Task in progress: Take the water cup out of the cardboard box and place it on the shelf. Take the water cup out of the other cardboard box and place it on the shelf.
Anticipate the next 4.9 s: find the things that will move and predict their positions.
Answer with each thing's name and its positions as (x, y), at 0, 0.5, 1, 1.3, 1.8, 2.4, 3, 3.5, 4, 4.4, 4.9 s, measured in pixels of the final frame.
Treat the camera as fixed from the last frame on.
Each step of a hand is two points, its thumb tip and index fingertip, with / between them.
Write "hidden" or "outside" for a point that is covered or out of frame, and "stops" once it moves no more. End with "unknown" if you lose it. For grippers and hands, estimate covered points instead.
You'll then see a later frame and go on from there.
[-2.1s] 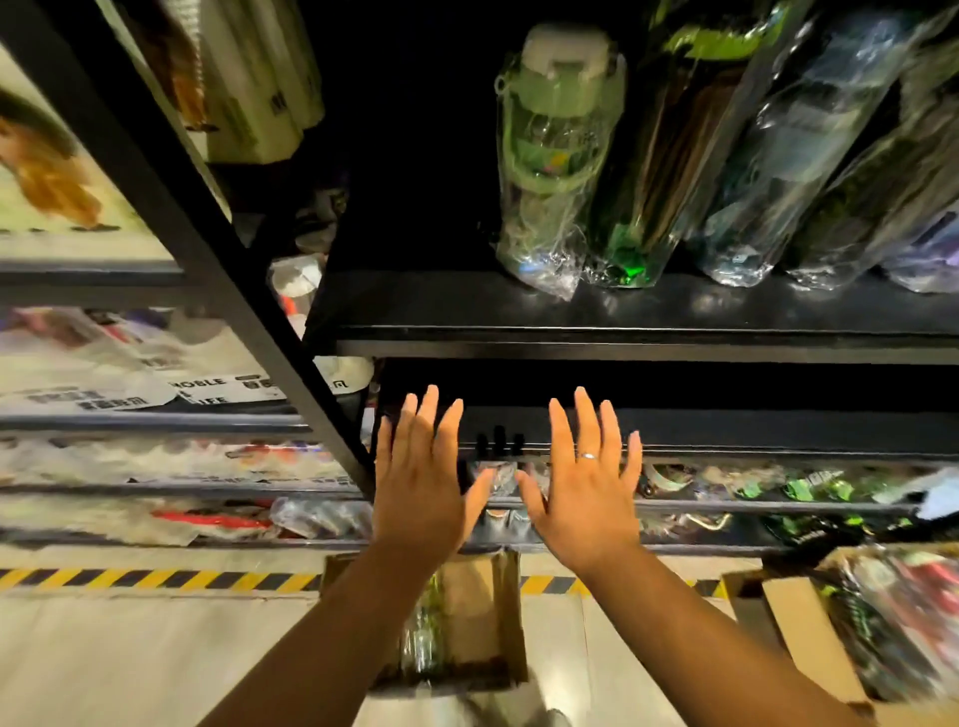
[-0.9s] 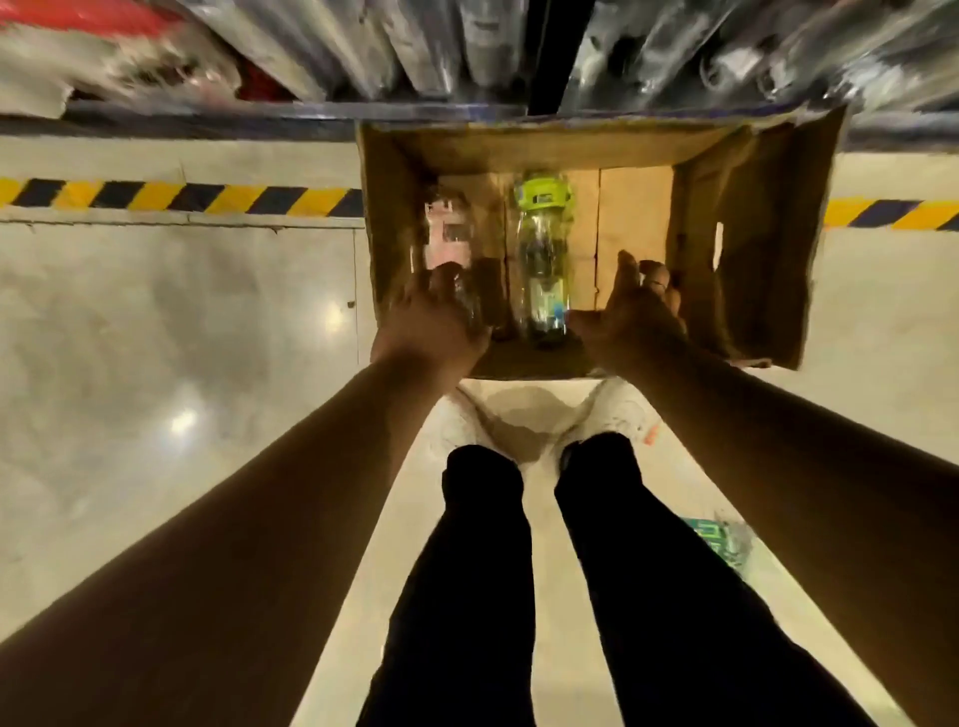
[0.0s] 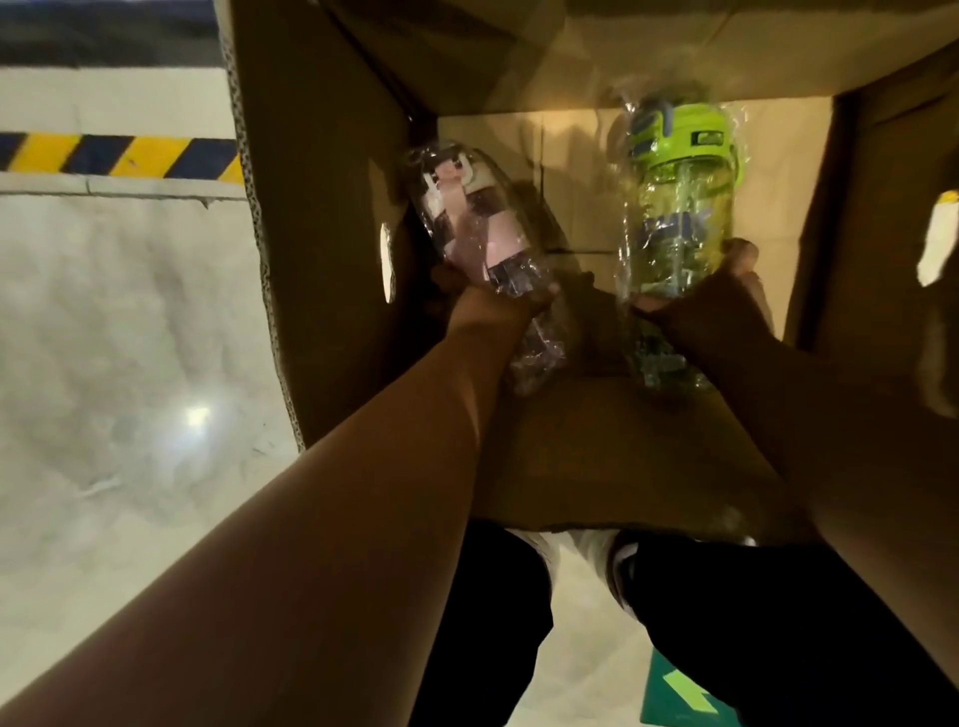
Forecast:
pink water bottle in plastic wrap: (489, 258) (542, 261) hidden hidden hidden hidden hidden hidden hidden hidden hidden
lime green water bottle in plastic wrap: (679, 240) (823, 217) hidden hidden hidden hidden hidden hidden hidden hidden hidden
left hand: (551, 290)/(496, 291) (709, 330)/(521, 276) unknown
right hand: (633, 295)/(719, 250) (728, 329)/(858, 224) unknown

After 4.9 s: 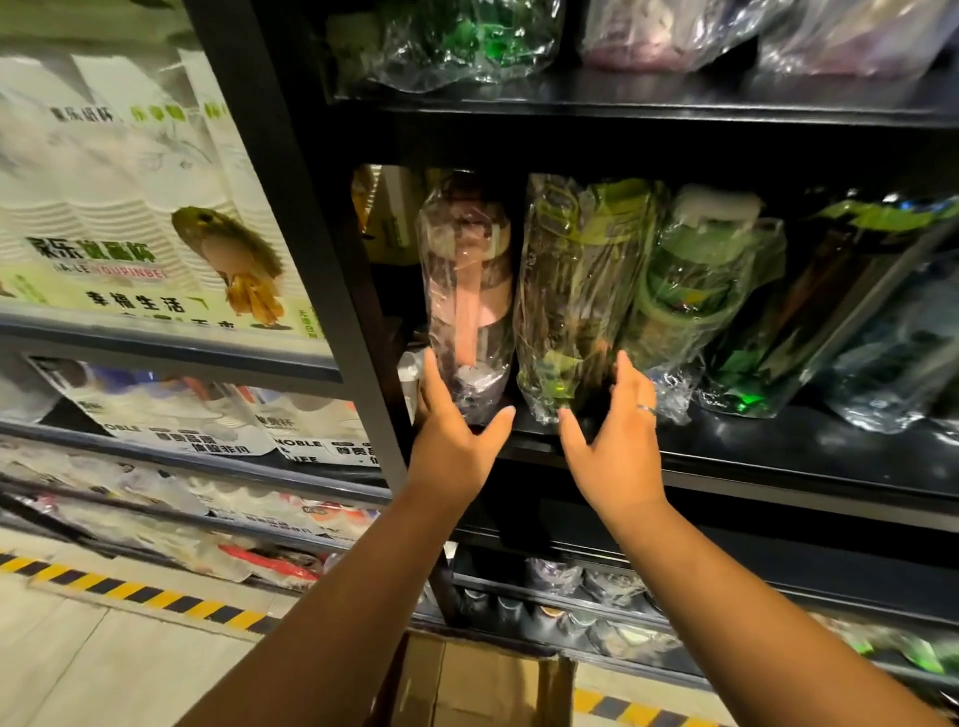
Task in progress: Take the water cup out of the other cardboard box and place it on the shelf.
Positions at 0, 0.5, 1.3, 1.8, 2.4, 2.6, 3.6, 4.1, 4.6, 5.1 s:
left hand: (511, 418)/(430, 355) (581, 590)/(570, 520) outside outside outside outside outside outside outside outside
right hand: (563, 419)/(618, 362) (632, 605)/(669, 545) outside outside outside outside outside outside outside outside

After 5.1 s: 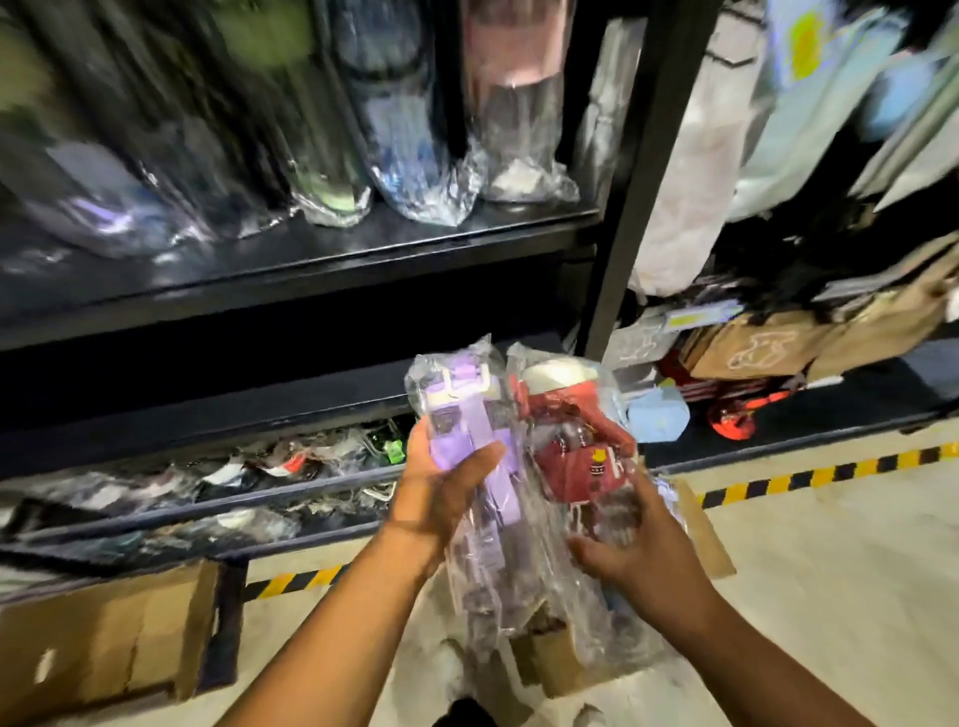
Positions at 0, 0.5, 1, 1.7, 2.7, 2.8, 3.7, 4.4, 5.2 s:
purple-strap water bottle in plastic wrap: (477, 487) (425, 444) (423, 408) (438, 379) (443, 387) (442, 386) (425, 343) (445, 285) (441, 356)
red water bottle in plastic wrap: (584, 487) (519, 414) (515, 313) (527, 284) (527, 276) (528, 275) (517, 285) stops
left hand: (509, 455)/(465, 411) (442, 406)/(410, 392) (430, 376)/(440, 372) (449, 344)/(444, 356) (450, 354)/(449, 354) (450, 354)/(451, 354) (379, 326)/(404, 330) (388, 388)/(378, 370) (435, 450)/(413, 415)
right hand: (566, 551)/(595, 469) (510, 455)/(530, 407) (484, 341)/(530, 307) (497, 357)/(522, 337) (491, 333)/(538, 313) (490, 335)/(541, 310) (421, 408)/(433, 367) (416, 349)/(463, 330) (475, 481)/(503, 446)

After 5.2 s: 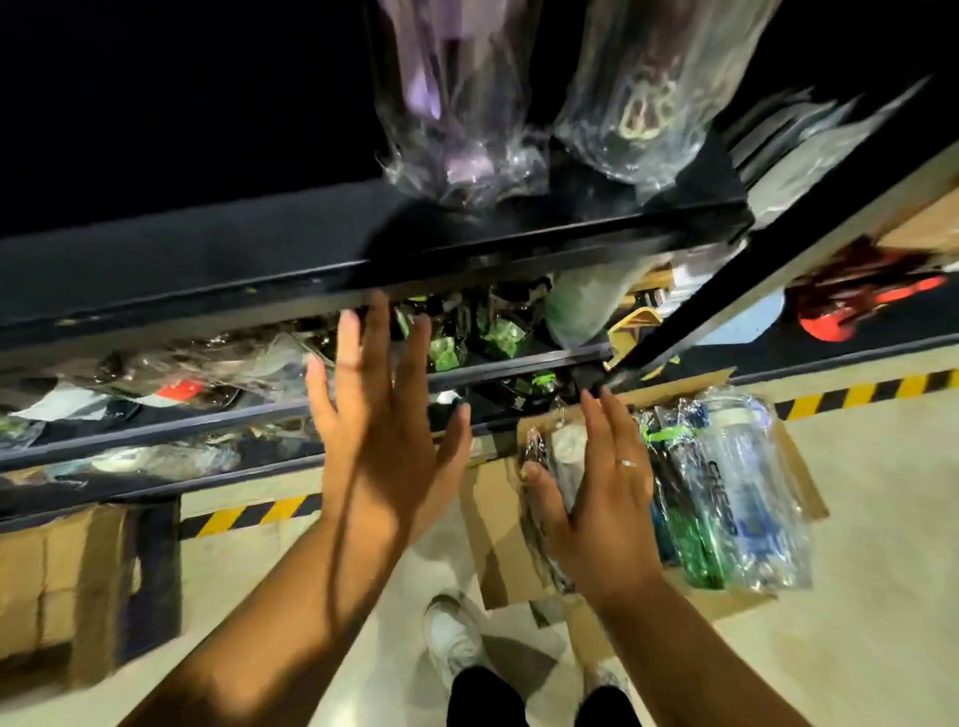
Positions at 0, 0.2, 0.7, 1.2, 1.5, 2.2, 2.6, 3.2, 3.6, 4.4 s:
clear bottle with white and blue lid and blue label: (752, 492) (752, 492) (761, 485) (778, 494) (794, 515) (545, 559) (490, 576) (478, 532) (413, 554) outside
clear bottle with ring lid and orange lettering: (571, 465) (571, 465) (571, 465) (571, 465) (571, 465) (595, 505) (594, 495) (585, 494) (530, 482) (317, 223)
left hand: (459, 399)/(411, 322) (572, 523)/(547, 444) (695, 565)/(650, 513) (706, 579)/(673, 513) (719, 576)/(679, 525) (547, 544)/(536, 535) (500, 555)/(480, 550) (485, 507)/(478, 493) (439, 529)/(378, 462) outside
right hand: (536, 457)/(591, 389) (632, 529)/(677, 484) (742, 516)/(792, 489) (752, 530)/(795, 502) (760, 536)/(789, 523) (593, 559)/(636, 523) (576, 551)/(630, 500) (568, 582)/(606, 512) (519, 663)/(550, 523) (85, 487)/(201, 312)

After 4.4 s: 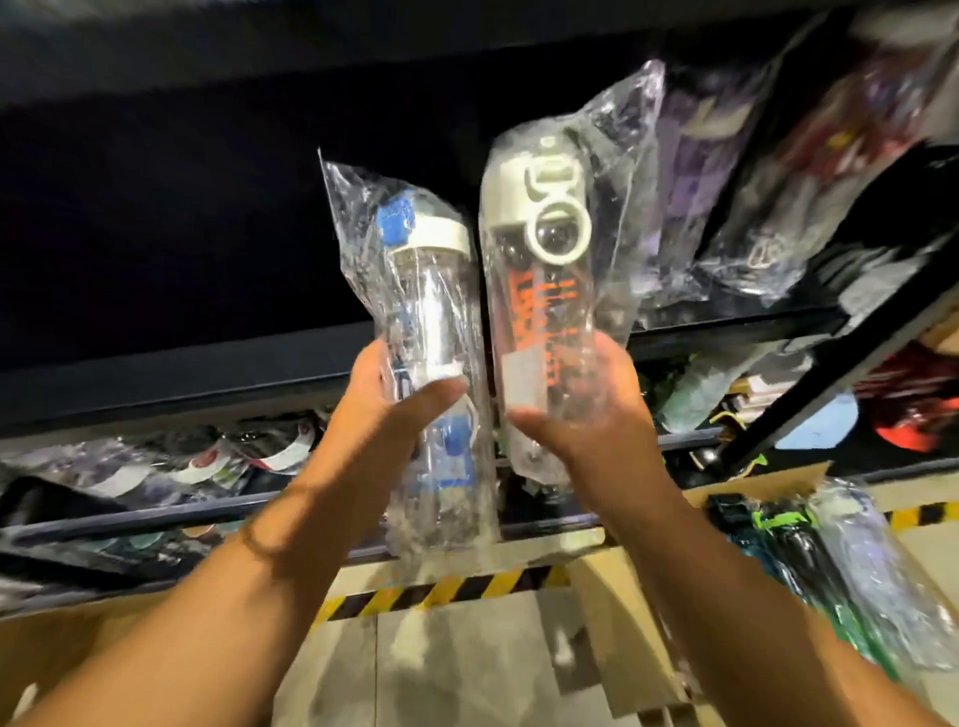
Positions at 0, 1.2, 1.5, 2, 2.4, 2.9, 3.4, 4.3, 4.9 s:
clear bottle with white and blue lid and blue label: (435, 375) (433, 301) (439, 303) (435, 285) (435, 285) (426, 293) (435, 292) (441, 263) (406, 281)
clear bottle with ring lid and orange lettering: (547, 307) (567, 175) (579, 185) (582, 191) (567, 170) (592, 173) (559, 172) (608, 190) (636, 210)
left hand: (477, 388)/(444, 328) (462, 300)/(410, 266) (467, 311)/(416, 276) (466, 283)/(411, 252) (462, 290)/(417, 256) (443, 301)/(421, 270) (470, 294)/(418, 264) (460, 265)/(434, 254) (436, 281)/(399, 256)
right hand: (500, 428)/(562, 335) (532, 277)/(584, 258) (530, 291)/(590, 253) (526, 297)/(600, 251) (510, 257)/(560, 254) (521, 269)/(563, 236) (498, 274)/(556, 256) (515, 278)/(571, 262) (512, 252)/(552, 234)

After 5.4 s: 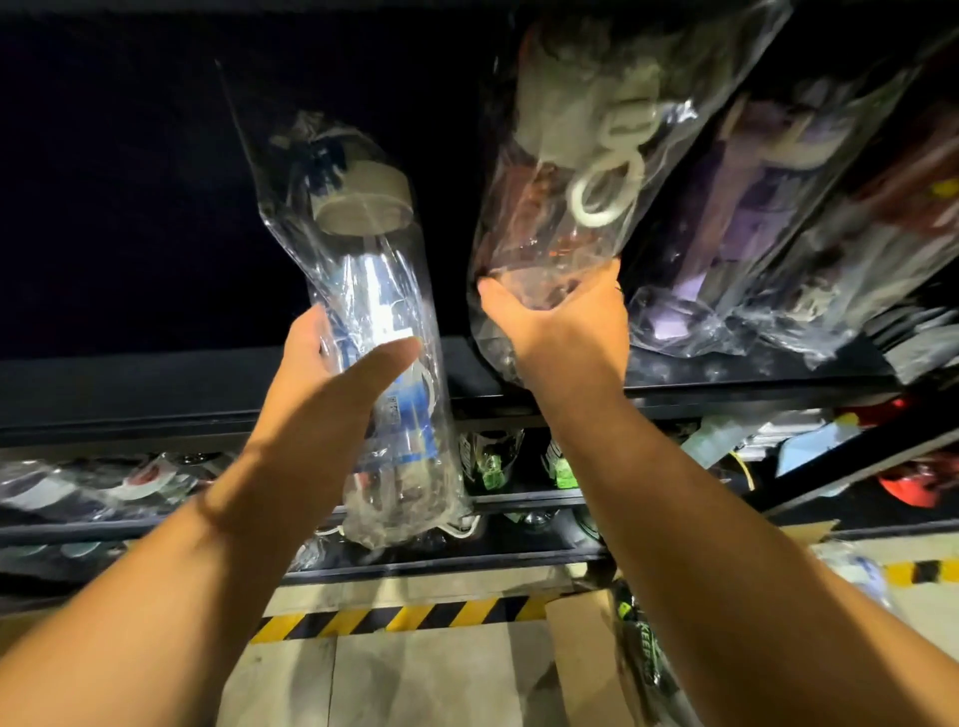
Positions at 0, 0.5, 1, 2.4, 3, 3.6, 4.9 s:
clear bottle with white and blue lid and blue label: (378, 337) (382, 336) (399, 318) (432, 195) (427, 227) hidden hidden
clear bottle with ring lid and orange lettering: (562, 202) (570, 187) (597, 192) (596, 201) (570, 238) (570, 238) hidden
left hand: (410, 340)/(377, 297) (410, 339)/(379, 295) (424, 315)/(400, 285) (474, 342)/(424, 321) (492, 519)/(449, 430) outside/(691, 631) (920, 644)/(795, 603)
right hand: (477, 275)/(553, 264) (501, 305)/(569, 290) (500, 325)/(607, 272) (519, 370)/(616, 297) (567, 474)/(617, 406) outside/(880, 702) (921, 679)/(921, 663)

